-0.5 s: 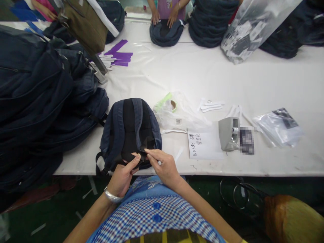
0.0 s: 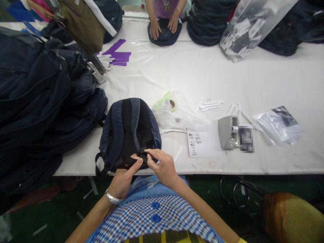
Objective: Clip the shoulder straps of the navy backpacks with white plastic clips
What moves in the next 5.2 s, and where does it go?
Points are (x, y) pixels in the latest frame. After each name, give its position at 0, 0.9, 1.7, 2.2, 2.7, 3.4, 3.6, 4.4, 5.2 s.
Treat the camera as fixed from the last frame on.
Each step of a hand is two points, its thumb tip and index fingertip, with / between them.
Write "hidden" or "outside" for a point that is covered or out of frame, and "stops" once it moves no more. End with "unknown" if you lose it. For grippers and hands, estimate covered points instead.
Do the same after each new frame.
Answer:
navy backpack: (130, 134) (125, 134) (122, 134) (122, 131) (121, 131) (120, 131) (120, 131) (121, 130) (122, 128)
left hand: (142, 159)/(144, 156) (129, 162)/(126, 153) (117, 149)/(119, 147) (118, 149)/(120, 148) (118, 150)/(120, 148) (117, 152)/(118, 150) (118, 152)/(119, 150) (119, 152)/(119, 149) (122, 153)/(121, 148)
right hand: (149, 157)/(143, 152) (140, 161)/(137, 154) (121, 148)/(122, 145) (123, 148)/(122, 149) (123, 149)/(124, 149) (120, 149)/(122, 149) (121, 151)/(123, 148) (122, 149)/(121, 147) (123, 148)/(124, 148)

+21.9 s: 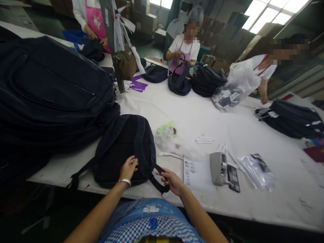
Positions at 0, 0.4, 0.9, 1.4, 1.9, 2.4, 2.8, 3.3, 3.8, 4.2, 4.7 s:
navy backpack: (126, 151) (125, 151) (132, 153) (142, 169) (140, 165) (137, 156) (135, 153) (135, 153) (126, 151) (123, 150) (126, 150)
left hand: (138, 159)/(136, 157) (150, 174)/(153, 180) (134, 155)/(137, 153) (148, 133)/(153, 134) (145, 111)/(151, 115) (142, 115)/(144, 117) (144, 122)/(146, 123) (155, 148)/(154, 138) (143, 176)/(143, 175) (141, 177)/(141, 175) (139, 176)/(140, 174)
right hand: (161, 174)/(159, 168) (164, 173)/(158, 170) (167, 175)/(165, 170) (160, 153)/(156, 150) (161, 145)/(159, 147) (156, 159)/(156, 163) (150, 163)/(149, 164) (150, 161)/(151, 157) (147, 161)/(146, 164) (149, 167)/(149, 158) (150, 164)/(147, 168)

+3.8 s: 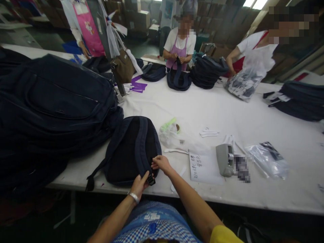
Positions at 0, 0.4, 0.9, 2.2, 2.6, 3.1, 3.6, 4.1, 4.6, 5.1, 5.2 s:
navy backpack: (132, 151) (130, 150) (133, 150) (135, 147) (135, 147) (136, 148) (134, 148) (134, 148) (136, 152) (138, 155) (138, 155)
left hand: (150, 172)/(150, 171) (149, 174)/(149, 172) (147, 173)/(147, 171) (148, 164)/(147, 160) (148, 162)/(146, 161) (146, 161)/(145, 159) (154, 161)/(151, 158) (156, 161)/(153, 158) (156, 162)/(149, 157) (156, 161)/(154, 160) (156, 162)/(153, 160)
right hand: (153, 159)/(153, 161) (156, 164)/(154, 155) (156, 161)/(154, 165) (148, 155)/(144, 158) (157, 152)/(155, 151) (152, 160)/(152, 156) (155, 159)/(154, 156) (156, 160)/(155, 155) (157, 167)/(156, 163) (157, 170)/(154, 166) (157, 168)/(154, 166)

